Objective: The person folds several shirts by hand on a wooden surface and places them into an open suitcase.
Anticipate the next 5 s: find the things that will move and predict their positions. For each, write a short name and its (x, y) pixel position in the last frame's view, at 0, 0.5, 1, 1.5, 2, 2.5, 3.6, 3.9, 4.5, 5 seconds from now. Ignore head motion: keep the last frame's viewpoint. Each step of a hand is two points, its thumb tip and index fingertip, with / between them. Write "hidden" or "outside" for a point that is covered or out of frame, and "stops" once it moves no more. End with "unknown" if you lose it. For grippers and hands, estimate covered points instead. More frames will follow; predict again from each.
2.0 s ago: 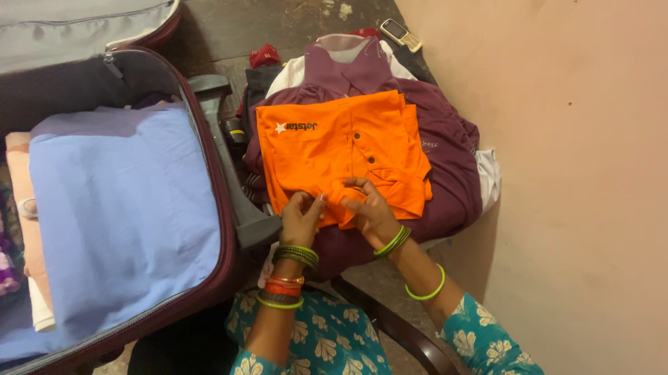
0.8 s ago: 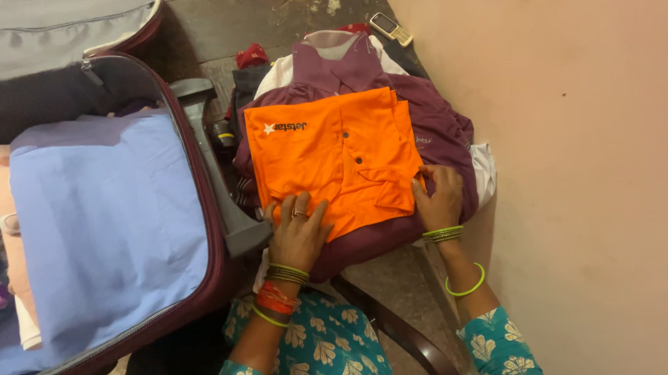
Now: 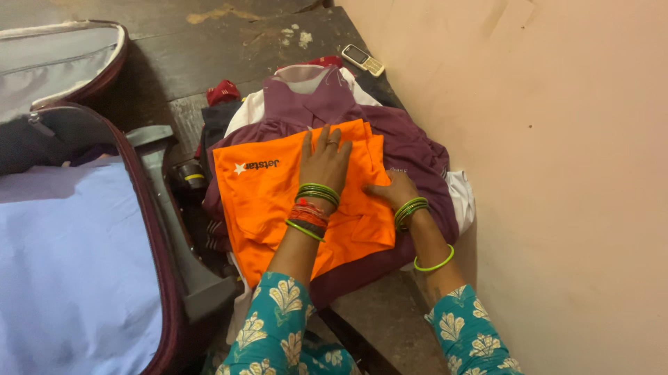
orange Jetstar polo shirt: (306, 198) (311, 193) (323, 203) (354, 183) (438, 141) (342, 195) (337, 207) (337, 206) (336, 205) (340, 208)
left hand: (341, 156)/(343, 143) (345, 155)/(334, 112) (353, 163)/(357, 139) (363, 122)/(366, 114) (398, 71)/(384, 41) (284, 198)/(266, 205) (341, 231)/(327, 196) (319, 198)/(312, 189) (316, 176)/(306, 170) (330, 201)/(317, 196)
right hand: (365, 189)/(376, 183) (366, 190)/(360, 170) (360, 182)/(354, 151) (366, 258)/(353, 247) (399, 176)/(405, 149) (398, 193)/(403, 166) (362, 155)/(371, 151) (364, 144)/(373, 148) (362, 149)/(375, 137) (346, 195)/(358, 191)

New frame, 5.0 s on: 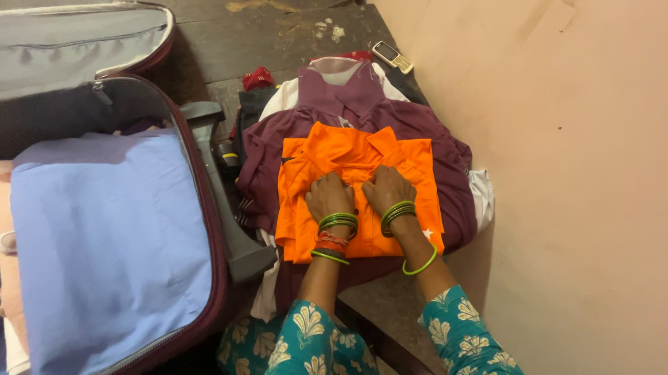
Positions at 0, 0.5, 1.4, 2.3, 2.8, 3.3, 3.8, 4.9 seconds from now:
left hand: (350, 188)/(337, 182) (356, 182)/(352, 183) (356, 180)/(353, 183) (355, 180)/(354, 183) (350, 180)/(345, 178) (352, 177)/(342, 170) (354, 182)/(344, 168) (340, 163)/(334, 160)
right hand: (366, 183)/(377, 180) (368, 182)/(368, 180) (360, 181)/(367, 180) (366, 184)/(364, 179) (358, 187)/(361, 180) (362, 176)/(366, 181) (361, 180)/(368, 181) (392, 138)/(397, 133)

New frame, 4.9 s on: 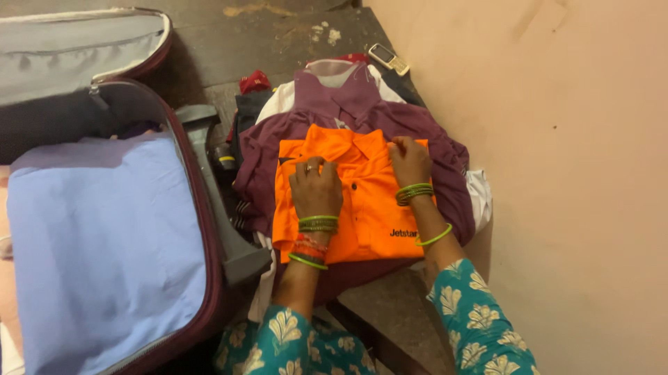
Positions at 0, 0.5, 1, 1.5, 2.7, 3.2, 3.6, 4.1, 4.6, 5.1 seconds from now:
left hand: (338, 172)/(332, 169) (321, 138)/(314, 141) (336, 194)/(326, 163) (290, 177)/(278, 177) (289, 195)/(282, 202) (305, 198)/(292, 191) (337, 217)/(333, 213) (348, 215)/(347, 211) (356, 218)/(344, 209) (352, 212)/(346, 217)
right hand: (389, 146)/(395, 141) (383, 138)/(393, 140) (371, 179)/(387, 148) (417, 174)/(425, 172) (415, 170)/(423, 171) (413, 175)/(421, 169) (345, 215)/(364, 212) (355, 217)/(371, 214) (367, 216)/(367, 213) (362, 213)/(363, 212)

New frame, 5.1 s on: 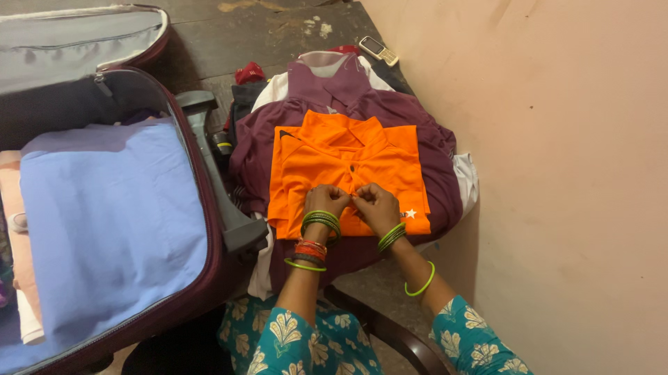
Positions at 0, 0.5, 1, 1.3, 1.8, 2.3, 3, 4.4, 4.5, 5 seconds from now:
left hand: (345, 196)/(340, 201) (347, 197)/(343, 199) (347, 194)/(340, 198) (342, 194)/(338, 197) (345, 198)/(340, 197) (336, 198)/(318, 167) (355, 190)/(338, 153) (334, 167)/(320, 138) (333, 167)/(329, 139) (333, 168)/(318, 139)
right hand: (354, 197)/(356, 196) (358, 197)/(356, 197) (349, 198)/(352, 197) (351, 197)/(351, 194) (349, 204)/(355, 197) (373, 186)/(391, 161) (400, 144)/(407, 145) (351, 165)/(367, 135) (329, 181)/(340, 151) (376, 161)/(394, 137)

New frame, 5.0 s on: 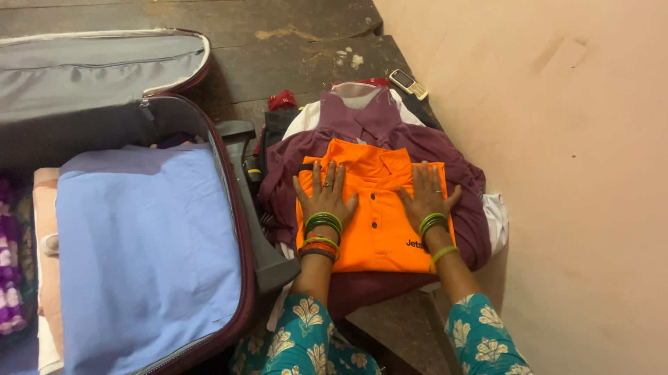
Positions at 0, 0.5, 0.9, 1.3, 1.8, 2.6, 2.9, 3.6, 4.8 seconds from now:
left hand: (354, 195)/(341, 164) (356, 195)/(348, 168) (356, 196)/(347, 169) (350, 233)/(344, 203) (317, 218)/(294, 198) (317, 182)/(300, 176) (320, 169)/(314, 166) (363, 212)/(352, 179) (324, 215)/(300, 201)
right hand: (398, 189)/(417, 166) (366, 197)/(383, 168) (412, 194)/(435, 174) (384, 234)/(397, 203) (414, 219)/(449, 193) (425, 182)/(433, 172) (424, 180)/(432, 177) (377, 208)/(392, 177) (442, 222)/(465, 210)

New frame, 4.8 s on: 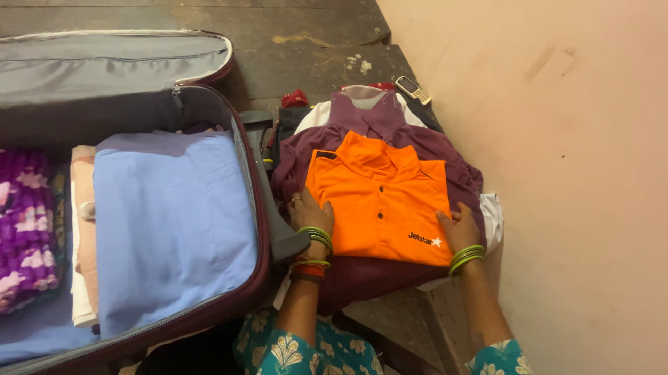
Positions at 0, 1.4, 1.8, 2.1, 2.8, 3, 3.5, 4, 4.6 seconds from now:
orange Jetstar polo shirt: (379, 201) (393, 206) (399, 194) (237, 174) (190, 212) (182, 206) (190, 202) (184, 204) (178, 209)
left hand: (327, 203)/(304, 189) (355, 199)/(341, 194) (340, 178)/(327, 162) (145, 179)/(146, 157) (198, 293)/(187, 289) (148, 288)/(149, 265) (175, 272)/(176, 254) (192, 193)/(200, 161) (206, 157)/(219, 133)
right hand: (438, 215)/(460, 204) (436, 210)/(431, 201) (460, 169)/(451, 158) (321, 131)/(299, 120) (193, 128)/(175, 123) (188, 143)/(185, 130) (169, 137)/(168, 108) (192, 274)/(159, 217) (160, 328)/(106, 322)

